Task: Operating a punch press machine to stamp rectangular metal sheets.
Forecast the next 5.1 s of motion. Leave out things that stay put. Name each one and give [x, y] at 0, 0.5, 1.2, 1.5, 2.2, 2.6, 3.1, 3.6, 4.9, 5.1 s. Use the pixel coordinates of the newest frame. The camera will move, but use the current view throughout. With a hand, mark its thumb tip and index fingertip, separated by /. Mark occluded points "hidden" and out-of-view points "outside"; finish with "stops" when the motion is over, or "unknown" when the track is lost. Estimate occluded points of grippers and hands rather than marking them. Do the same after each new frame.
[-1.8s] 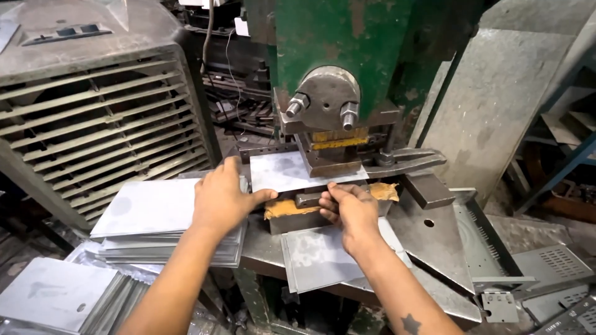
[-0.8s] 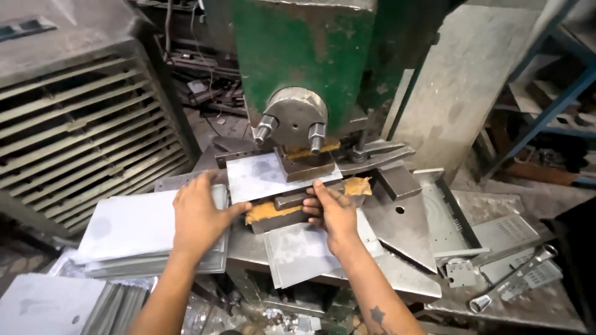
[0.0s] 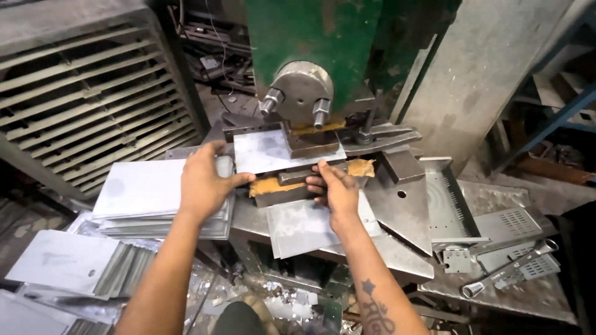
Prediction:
rectangular metal sheet: [286, 151] [285, 151] [286, 150] [286, 149] [287, 155] [321, 219] [309, 227] stops
rectangular metal sheet: [154, 188] [154, 188] [154, 188] [154, 188] [154, 188] [154, 188] [223, 199] [281, 166] [284, 150] [285, 150]
left hand: [253, 179]/[221, 147] [252, 178]/[220, 146] [253, 178]/[219, 145] [258, 184]/[222, 137] [250, 161]/[208, 130] [232, 144]/[205, 128] [226, 141]/[249, 139] [256, 175]/[225, 146] [257, 175]/[231, 144] [257, 175]/[226, 137]
right hand: [322, 163]/[315, 169] [320, 163]/[314, 170] [320, 162]/[313, 169] [321, 167]/[314, 170] [310, 165]/[310, 167] [343, 235]/[339, 242] [276, 220]/[271, 217] [329, 170]/[324, 172] [320, 162]/[319, 167] [320, 161]/[320, 167]

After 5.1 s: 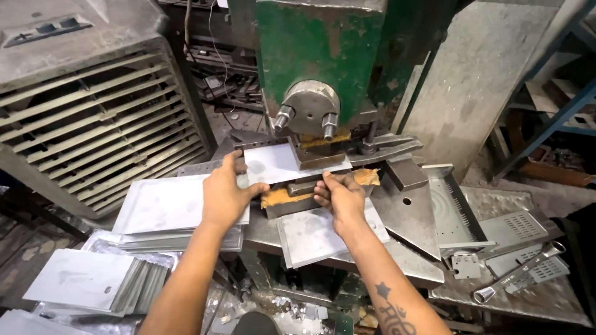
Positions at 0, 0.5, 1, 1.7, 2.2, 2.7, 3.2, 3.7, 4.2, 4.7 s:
rectangular metal sheet: [293, 163] [295, 163] [296, 163] [295, 163] [294, 159] [313, 189] [335, 230] stops
rectangular metal sheet: [175, 205] [175, 205] [175, 205] [175, 205] [175, 205] [175, 205] [174, 202] [231, 211] [187, 203] [272, 205]
left hand: [268, 188]/[237, 153] [254, 193]/[231, 159] [264, 191]/[234, 165] [263, 189]/[233, 165] [267, 196]/[234, 153] [236, 164]/[224, 157] [219, 153]/[219, 151] [238, 150]/[254, 147] [238, 188]/[218, 179] [227, 183]/[218, 173]
right hand: [327, 173]/[327, 178] [327, 173]/[328, 180] [327, 173]/[328, 180] [327, 174]/[327, 180] [326, 178]/[326, 179] [336, 198]/[335, 203] [337, 242]/[334, 256] [286, 214]/[281, 220] [262, 246]/[253, 247] [310, 208]/[306, 213]

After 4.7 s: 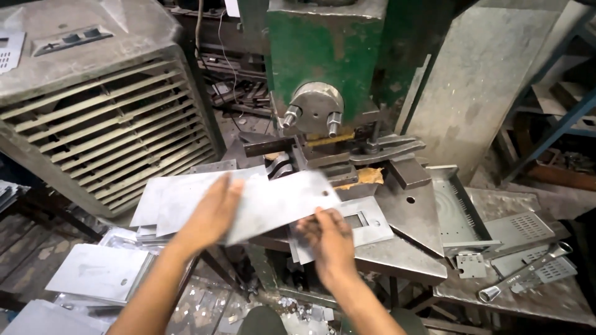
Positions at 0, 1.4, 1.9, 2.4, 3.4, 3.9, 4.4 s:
rectangular metal sheet: [279, 205] [298, 166] [299, 165] [299, 165] [299, 166] [301, 160] [327, 202]
left hand: [236, 183]/[228, 175] [269, 190]/[239, 162] [271, 193]/[239, 163] [271, 191]/[239, 164] [271, 191]/[239, 165] [270, 182]/[234, 155] [264, 172]/[231, 155]
right hand: [316, 209]/[312, 214] [326, 176]/[325, 184] [332, 175]/[332, 183] [334, 175]/[332, 183] [334, 175]/[330, 185] [331, 175]/[329, 181] [352, 216]/[350, 222]

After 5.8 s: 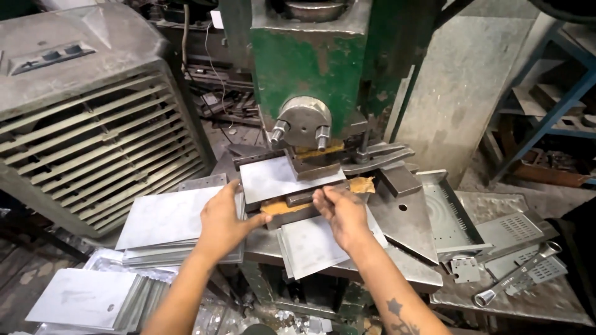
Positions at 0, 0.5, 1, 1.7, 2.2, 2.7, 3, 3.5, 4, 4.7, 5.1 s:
rectangular metal sheet: [291, 178] [292, 179] [293, 177] [293, 177] [294, 175] [295, 178] [332, 230] [319, 241] stops
rectangular metal sheet: [174, 218] [174, 218] [174, 218] [174, 218] [174, 218] [174, 218] [174, 218] [249, 222] [291, 214] [287, 175] [291, 175]
left hand: [270, 219]/[235, 182] [266, 204]/[237, 177] [267, 202]/[232, 175] [267, 201]/[232, 177] [267, 203]/[231, 174] [256, 187]/[223, 169] [252, 183]/[223, 169] [257, 173]/[272, 168] [254, 185]/[238, 171] [266, 203]/[236, 173] [271, 201]/[232, 171]
right hand: [331, 189]/[328, 189] [319, 188]/[319, 194] [321, 187]/[322, 193] [321, 186]/[322, 194] [322, 194]/[321, 195] [319, 185]/[319, 186] [358, 244]/[356, 252] [306, 248]/[302, 250] [331, 209]/[332, 210] [315, 192]/[314, 194] [315, 189]/[313, 192]

